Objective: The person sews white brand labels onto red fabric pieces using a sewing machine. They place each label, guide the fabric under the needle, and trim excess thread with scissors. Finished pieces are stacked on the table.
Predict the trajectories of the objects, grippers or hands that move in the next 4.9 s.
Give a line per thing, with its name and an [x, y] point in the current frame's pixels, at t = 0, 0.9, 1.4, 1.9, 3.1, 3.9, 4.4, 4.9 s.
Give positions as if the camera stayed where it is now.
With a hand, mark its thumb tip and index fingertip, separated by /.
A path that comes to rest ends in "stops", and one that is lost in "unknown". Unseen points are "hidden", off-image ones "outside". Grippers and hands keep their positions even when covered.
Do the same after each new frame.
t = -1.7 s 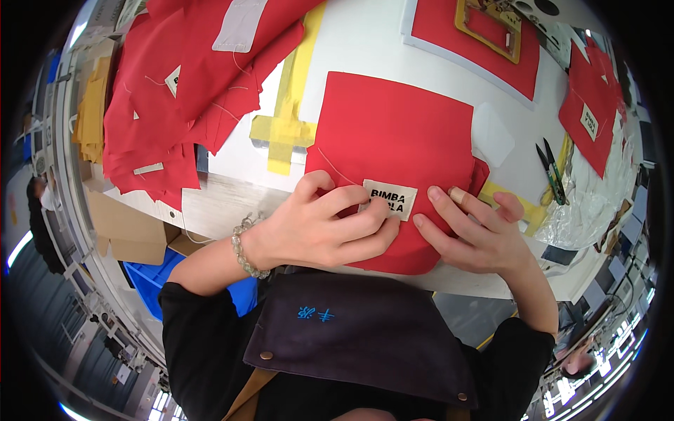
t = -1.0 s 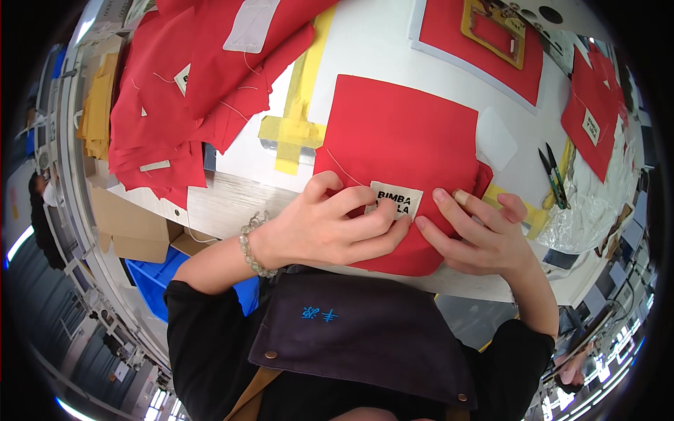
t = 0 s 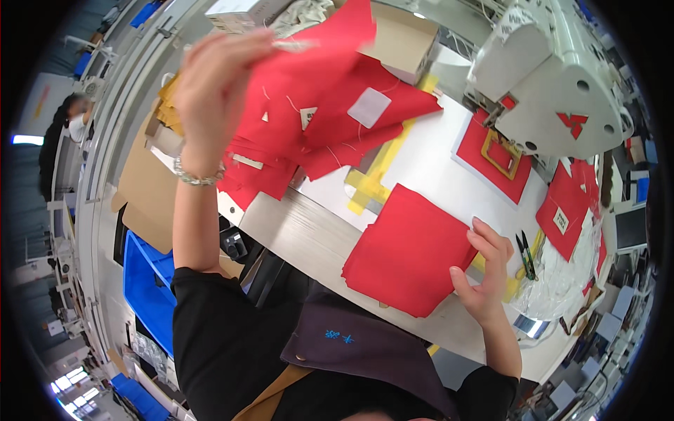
red fabric piece with sewn label: [311, 51] [293, 98] hidden hidden hidden hidden hidden hidden
large bunch of labeled red fabric pieces: [279, 132] [267, 120] [249, 126] [147, 323] [189, 330] stops
small bunch of labeled red fabric pieces: [366, 108] [366, 108] [366, 108] [366, 108] [269, 102] [156, 279] hidden hidden
left hand: [251, 55]/[266, 47] [238, 90]/[240, 85] [240, 109]/[229, 86] [157, 344]/[158, 340] [278, 78]/[253, 73] [149, 279]/[143, 267] [163, 254]/[142, 243] [378, 162]/[395, 146]
right hand: [451, 269]/[467, 235] [304, 117]/[319, 94] [311, 125]/[311, 104] [486, 190]/[475, 163] [312, 118]/[302, 99] [468, 224]/[462, 190] [505, 265]/[511, 241] [498, 261]/[504, 245]

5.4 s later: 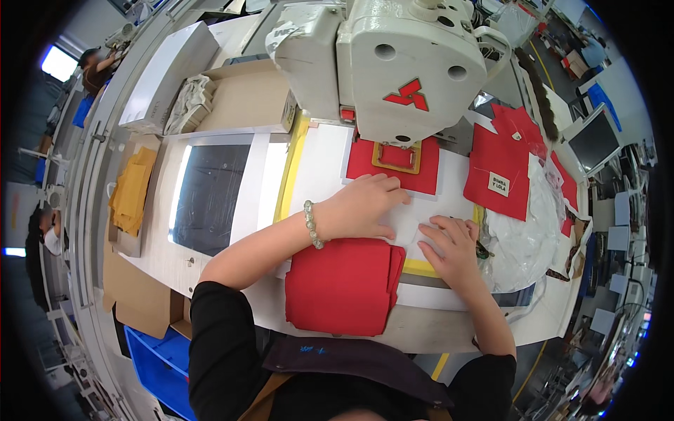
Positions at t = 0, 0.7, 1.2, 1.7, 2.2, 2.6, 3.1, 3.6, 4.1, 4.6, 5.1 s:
stack of white brand labels: hidden hidden [199, 114] [172, 108] [294, 163] [344, 184] [344, 185] [333, 183] [324, 201] [321, 194] hidden
single white brand label: hidden hidden hidden hidden hidden hidden hidden hidden hidden [304, 184] [353, 199]
left hand: [389, 234]/[405, 203] [186, 113]/[183, 105] [192, 125]/[190, 116] [175, 109]/[171, 107] [290, 176]/[295, 167] [334, 208]/[344, 172] [322, 197]/[351, 167] [300, 186]/[319, 160] [311, 203]/[308, 190] [305, 195]/[308, 170] [342, 207]/[335, 194]
right hand: [423, 247]/[425, 230] [423, 245]/[420, 230] [429, 243]/[425, 229] [430, 243]/[426, 228] [419, 242]/[416, 228] [404, 224]/[400, 213] [380, 221]/[378, 209] [357, 227]/[346, 201] [344, 195]/[330, 199] [374, 201]/[356, 198] [373, 217]/[374, 184]

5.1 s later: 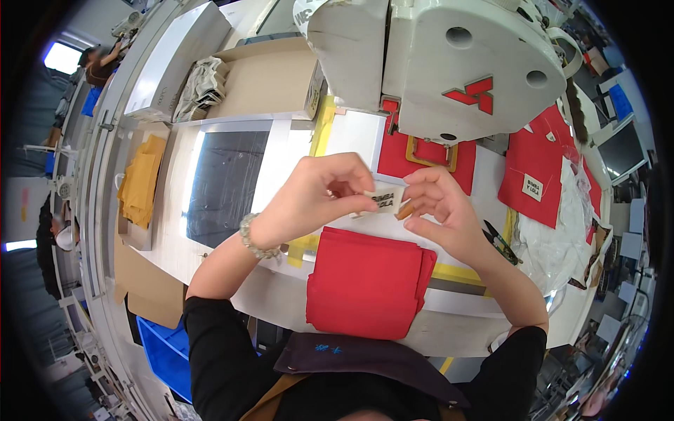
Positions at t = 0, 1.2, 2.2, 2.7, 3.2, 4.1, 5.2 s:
single white brand label: [384, 200] [429, 155] [419, 154] [423, 154] [423, 154] [421, 154] hidden
left hand: [372, 208]/[365, 194] [411, 207]/[426, 161] [401, 202]/[405, 144] [403, 192]/[396, 142] [407, 192]/[390, 146] [404, 190]/[390, 146] [397, 173]/[383, 135]
right hand: [406, 220]/[407, 184] [437, 150]/[435, 139] [434, 193]/[426, 164] [430, 187]/[421, 161] [446, 189]/[431, 158] [445, 189]/[428, 161] [443, 170]/[428, 146]

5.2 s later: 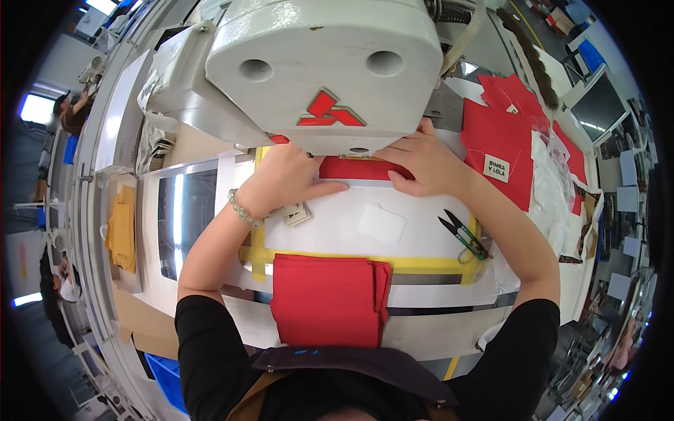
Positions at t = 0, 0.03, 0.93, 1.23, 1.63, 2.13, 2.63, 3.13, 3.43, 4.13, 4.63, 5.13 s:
single white brand label: hidden hidden [338, 159] [329, 158] [332, 156] [342, 159] [352, 161] [353, 161] [354, 161] hidden hidden [362, 159]
left hand: [342, 186]/[323, 150] [341, 187]/[322, 152] [320, 196]/[310, 153] [313, 186]/[321, 162] [330, 182]/[345, 169] [335, 180]/[356, 171] [333, 173]/[351, 166] [336, 178]/[353, 168] [335, 180]/[355, 165] [319, 173]/[322, 162] [314, 170]/[309, 162] [308, 186]/[325, 173]
right hand: [392, 173]/[370, 152] [393, 173]/[371, 152] [391, 195]/[378, 180] [397, 197]/[389, 189] [396, 199]/[391, 186] [402, 196]/[399, 182] [393, 198]/[389, 183] [388, 196]/[383, 181] [386, 197]/[380, 185] [392, 190]/[389, 179] [386, 181]/[390, 169] [419, 196]/[414, 185]

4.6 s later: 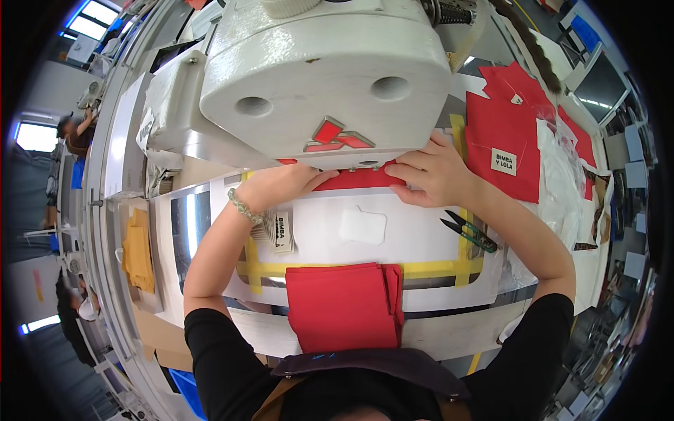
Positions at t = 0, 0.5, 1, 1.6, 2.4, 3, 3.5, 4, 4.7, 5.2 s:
single white brand label: hidden [368, 170] [368, 170] [375, 170] [373, 206] [312, 216] [284, 225] [204, 227] [207, 234] [207, 234]
red fabric panel: [358, 178] [358, 178] [358, 178] [382, 183] [376, 204] [306, 207] [278, 216] [202, 217] [208, 224] [208, 224]
black and green thread snips: [470, 232] [470, 232] [470, 232] [470, 232] [477, 242] [431, 208] [345, 183] [449, 211] hidden hidden
thin white backing square: hidden hidden hidden hidden hidden hidden hidden [389, 237] [388, 239] [388, 208]
left hand: [323, 180]/[317, 172] [318, 197]/[333, 183] [331, 204]/[341, 187] [342, 207]/[348, 192] [319, 241]/[335, 225] [292, 269]/[299, 257] [258, 279]/[264, 267] [180, 255]/[178, 252] [364, 248]/[363, 235] [370, 220]/[371, 213]
right hand: [395, 186]/[398, 175] [429, 198]/[423, 188] [440, 195]/[437, 193] [438, 200]/[435, 195] [483, 256]/[493, 236] [436, 216]/[435, 194] [374, 192]/[358, 176] [451, 219]/[455, 197] [424, 255]/[422, 232] [408, 203]/[400, 199]

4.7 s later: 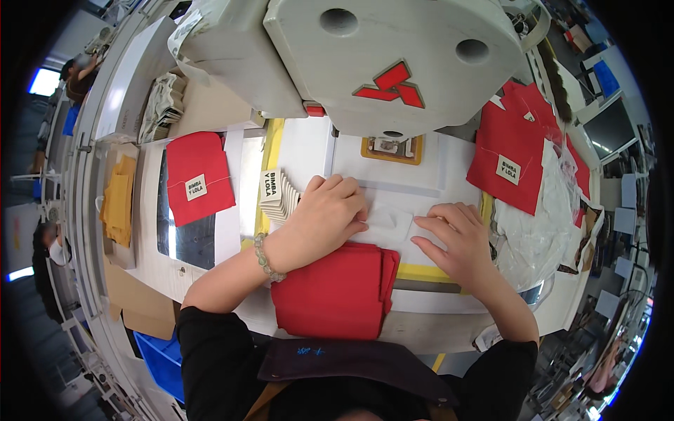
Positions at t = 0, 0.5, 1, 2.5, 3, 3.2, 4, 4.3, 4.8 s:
thin white backing square: [385, 221] [395, 189] [398, 171] [391, 144] [391, 144] [391, 144] [391, 144] [391, 144] hidden
plain red fabric piece: [332, 293] [332, 293] [332, 293] [333, 291] [408, 258] [463, 195] [469, 178] [454, 167] [394, 162]
left hand: [359, 227]/[361, 213] [374, 198]/[377, 190] [373, 218]/[391, 169] [334, 276]/[344, 269] [401, 268]/[419, 254] [428, 264]/[458, 225] [417, 220]/[424, 211] [394, 205]/[406, 193] [341, 183]/[343, 166]
right hand: [418, 244]/[422, 220] [413, 189]/[407, 183] [422, 198]/[412, 173] [424, 273]/[416, 253] [434, 282]/[425, 257] [485, 224]/[499, 175] [490, 206]/[504, 159] [476, 190]/[490, 137] [438, 192]/[432, 171]

